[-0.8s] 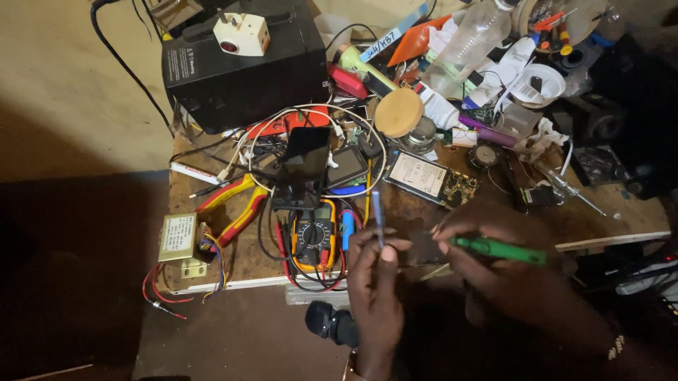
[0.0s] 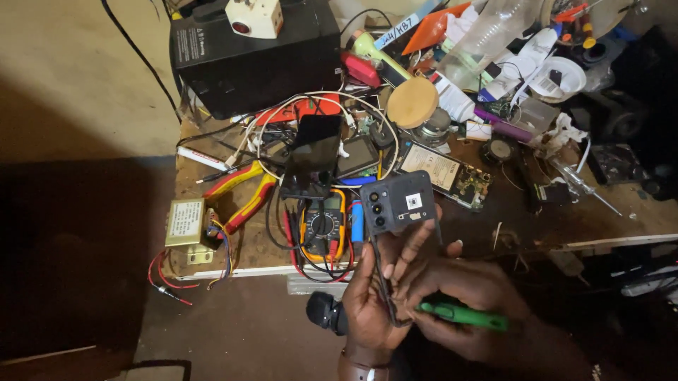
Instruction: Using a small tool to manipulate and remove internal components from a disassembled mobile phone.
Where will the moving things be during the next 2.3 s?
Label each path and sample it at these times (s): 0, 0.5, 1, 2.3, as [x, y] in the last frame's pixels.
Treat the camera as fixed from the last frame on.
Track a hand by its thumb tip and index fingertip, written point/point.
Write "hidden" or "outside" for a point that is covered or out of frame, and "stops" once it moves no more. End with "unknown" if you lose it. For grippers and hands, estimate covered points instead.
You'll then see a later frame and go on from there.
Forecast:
dark phone back frame with camera lenses: [407, 238] [405, 239] [406, 238] [413, 216]
green-handled small screwdriver: [462, 314] [459, 328] [459, 319] [481, 242]
left hand: [368, 246]/[405, 233] [358, 245]/[390, 253] [342, 243]/[393, 244] [372, 235]/[391, 203]
right hand: [404, 310]/[407, 313] [407, 321]/[409, 320] [408, 313]/[411, 314] [440, 246]/[436, 250]

